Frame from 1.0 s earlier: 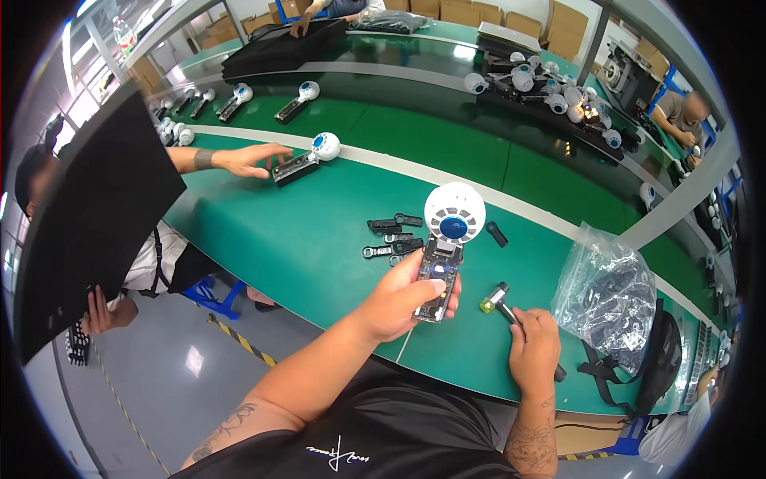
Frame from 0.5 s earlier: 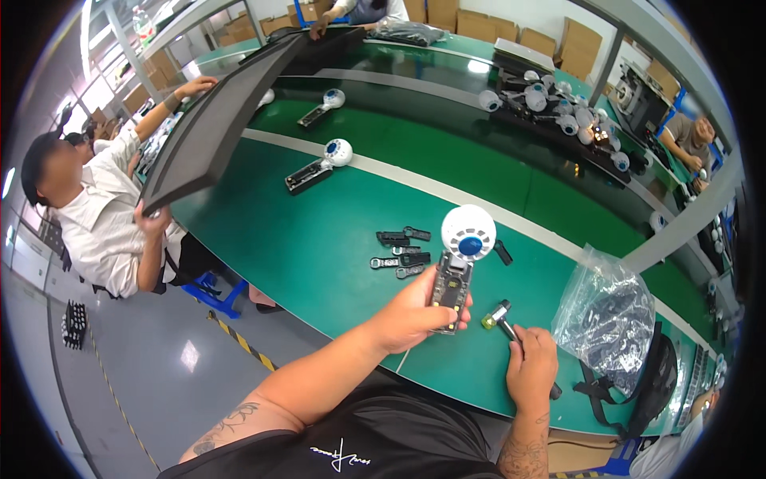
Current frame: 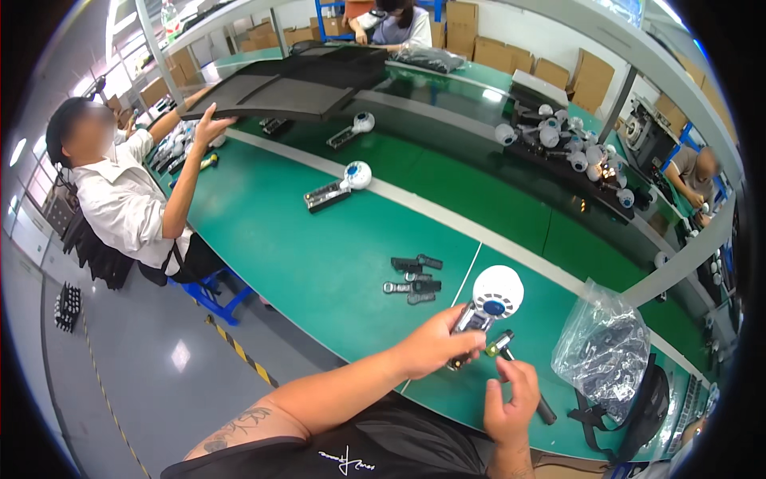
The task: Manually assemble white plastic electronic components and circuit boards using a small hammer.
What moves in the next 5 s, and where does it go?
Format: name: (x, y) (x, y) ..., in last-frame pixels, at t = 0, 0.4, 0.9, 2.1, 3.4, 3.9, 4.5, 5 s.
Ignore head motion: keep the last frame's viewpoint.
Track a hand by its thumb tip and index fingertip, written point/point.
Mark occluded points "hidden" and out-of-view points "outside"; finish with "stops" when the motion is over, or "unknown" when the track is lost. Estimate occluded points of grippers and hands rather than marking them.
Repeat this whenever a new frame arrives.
white round-headed device with circuit board handle: (485, 314) (521, 323) (579, 211) (657, 302) stops
small hammer with black handle: (513, 365) (513, 365) (513, 365) (515, 369) hidden hidden (475, 341) (473, 340)
left hand: (477, 341)/(487, 320) (490, 366)/(507, 322) (447, 400)/(466, 384) (451, 398)/(464, 388) unknown
right hand: (491, 388)/(499, 362) (477, 359)/(509, 317) (569, 237)/(578, 247) (507, 372)/(517, 353) (483, 355)/(497, 341) (468, 349)/(485, 335) (469, 350)/(490, 331) (460, 348)/(480, 329)

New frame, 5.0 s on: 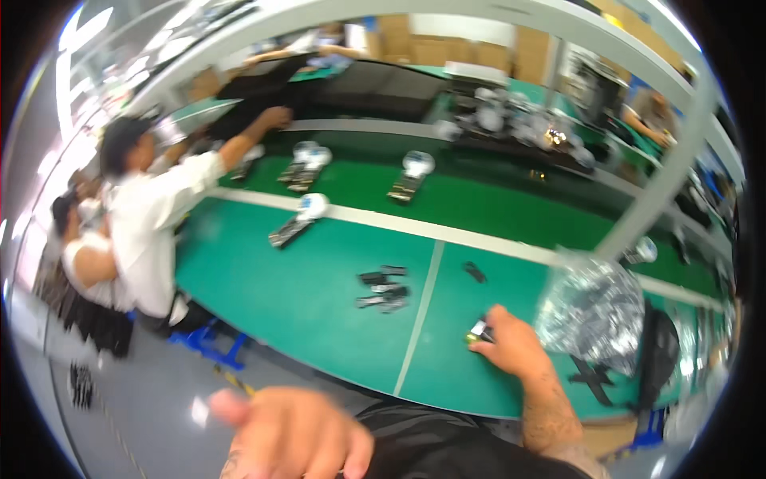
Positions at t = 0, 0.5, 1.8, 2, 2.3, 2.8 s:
small hammer with black handle: (490, 338) (494, 329) (483, 323) (482, 325) stops
left hand: (213, 378)/(259, 471) (385, 403)/(384, 401) (403, 399)/(413, 392) (409, 405)/(416, 398) (408, 417)/(411, 409) (402, 402)/(389, 396)

